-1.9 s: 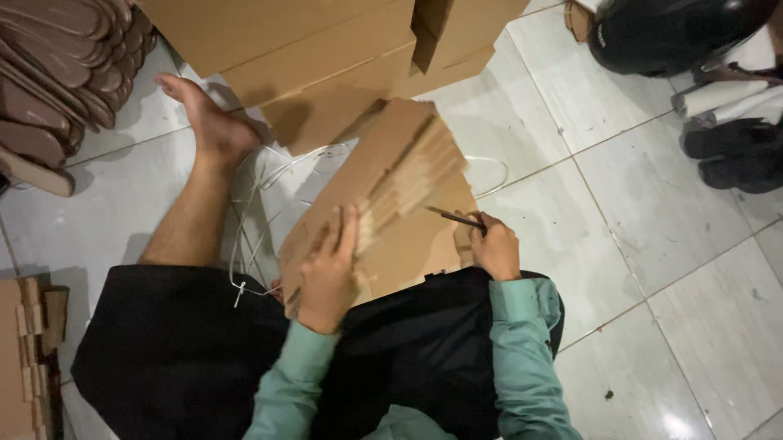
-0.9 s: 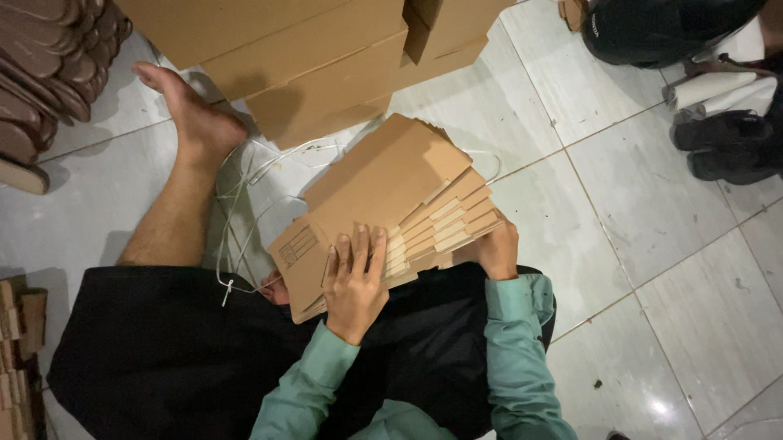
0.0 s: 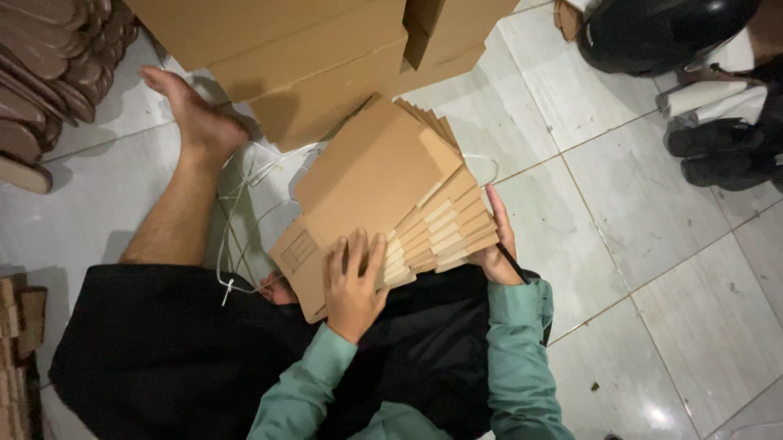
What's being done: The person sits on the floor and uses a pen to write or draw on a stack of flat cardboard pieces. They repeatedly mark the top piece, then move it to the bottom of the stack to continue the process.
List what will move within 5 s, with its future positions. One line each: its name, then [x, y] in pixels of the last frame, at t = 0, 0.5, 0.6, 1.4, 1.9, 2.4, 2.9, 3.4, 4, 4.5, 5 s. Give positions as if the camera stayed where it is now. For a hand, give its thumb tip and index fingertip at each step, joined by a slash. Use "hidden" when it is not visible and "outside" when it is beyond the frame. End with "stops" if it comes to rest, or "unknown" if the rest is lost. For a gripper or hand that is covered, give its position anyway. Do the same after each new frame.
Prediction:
stack of flat cardboard pieces: [382, 202] [380, 203] [378, 211] [381, 220] [374, 215] [375, 213] [375, 213] [367, 209] [376, 213] [368, 207] [373, 215]
black pen: [511, 263] [469, 235] [464, 234] [526, 240] [465, 236] [527, 216] [463, 236] [451, 227] [534, 225] [453, 237] [489, 218]
left hand: [385, 286]/[382, 239] [371, 254]/[370, 221] [372, 251]/[371, 221] [396, 281]/[377, 243] [373, 258]/[371, 225] [372, 256]/[366, 218] [380, 268]/[374, 227] [377, 252]/[372, 222] [404, 285]/[378, 241] [369, 264]/[365, 225] [381, 275]/[384, 241]
right hand: [476, 221]/[490, 186] [461, 229]/[474, 227] [459, 230]/[470, 225] [484, 219]/[471, 207] [458, 240]/[466, 231] [490, 203]/[472, 203] [463, 237]/[470, 225] [447, 233]/[453, 221] [498, 213]/[473, 203] [463, 237]/[469, 224] [474, 230]/[483, 209]

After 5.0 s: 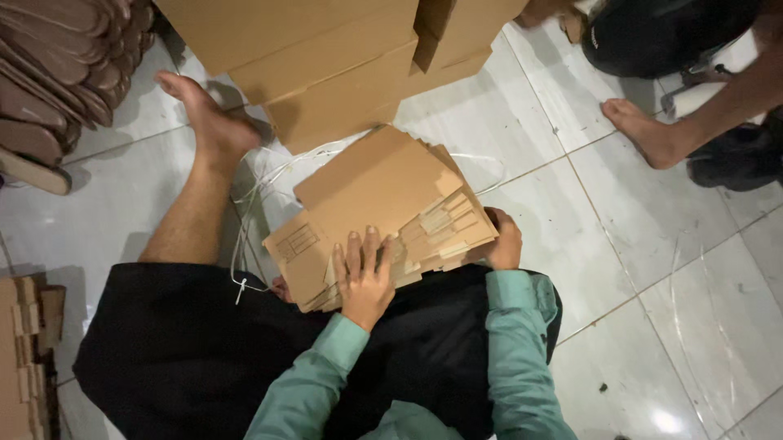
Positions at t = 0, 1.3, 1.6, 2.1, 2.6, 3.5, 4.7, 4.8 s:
stack of flat cardboard pieces: [379, 214] [373, 210] [368, 205] [365, 203] [357, 201] [357, 209] stops
black pen: [493, 220] [523, 229] [472, 231] [434, 241] [469, 211] [471, 229] [496, 199] [477, 190]
left hand: [385, 272]/[389, 237] [392, 265]/[394, 236] [383, 246]/[380, 224] [370, 238]/[376, 218] [363, 246]/[375, 228] [361, 254]/[366, 245] [290, 249]/[276, 239] [271, 238]/[250, 230]
right hand: [477, 232]/[487, 212] [504, 219]/[515, 200] [480, 221]/[479, 209] [450, 229]/[452, 218] [473, 228]/[473, 206] [467, 220]/[461, 208] [496, 189]/[498, 176] [473, 183]/[479, 169]

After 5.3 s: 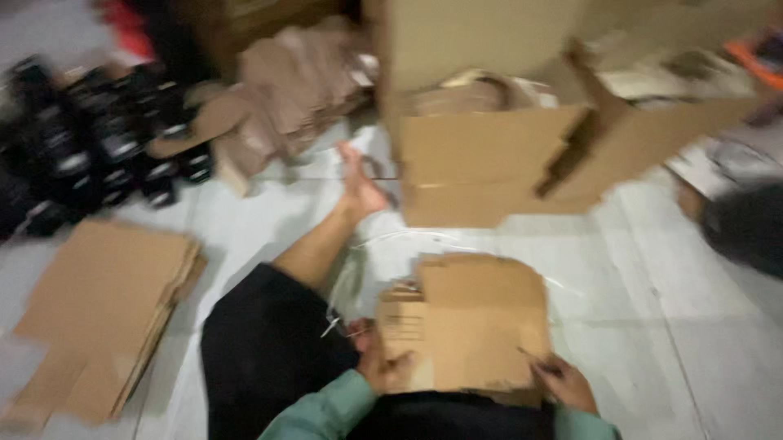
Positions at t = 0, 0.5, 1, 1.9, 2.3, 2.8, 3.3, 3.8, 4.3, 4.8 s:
stack of flat cardboard pieces: [465, 328] [470, 336] [481, 344] [483, 349] stops
black pen: [541, 363] [527, 343] [491, 365] [489, 367] [480, 362] [476, 363] [480, 361] stops
left hand: [411, 345]/[398, 313] [412, 346]/[386, 319] [409, 347]/[400, 322] [408, 342]/[420, 341] [408, 342]/[419, 346] [407, 342]/[418, 337] stops
right hand: [532, 363]/[537, 365] [518, 346]/[521, 336] [456, 345]/[463, 340] [449, 342]/[456, 355] [440, 341]/[450, 354] [441, 342]/[447, 351] [444, 340]/[451, 351] [447, 345]/[455, 356] stops

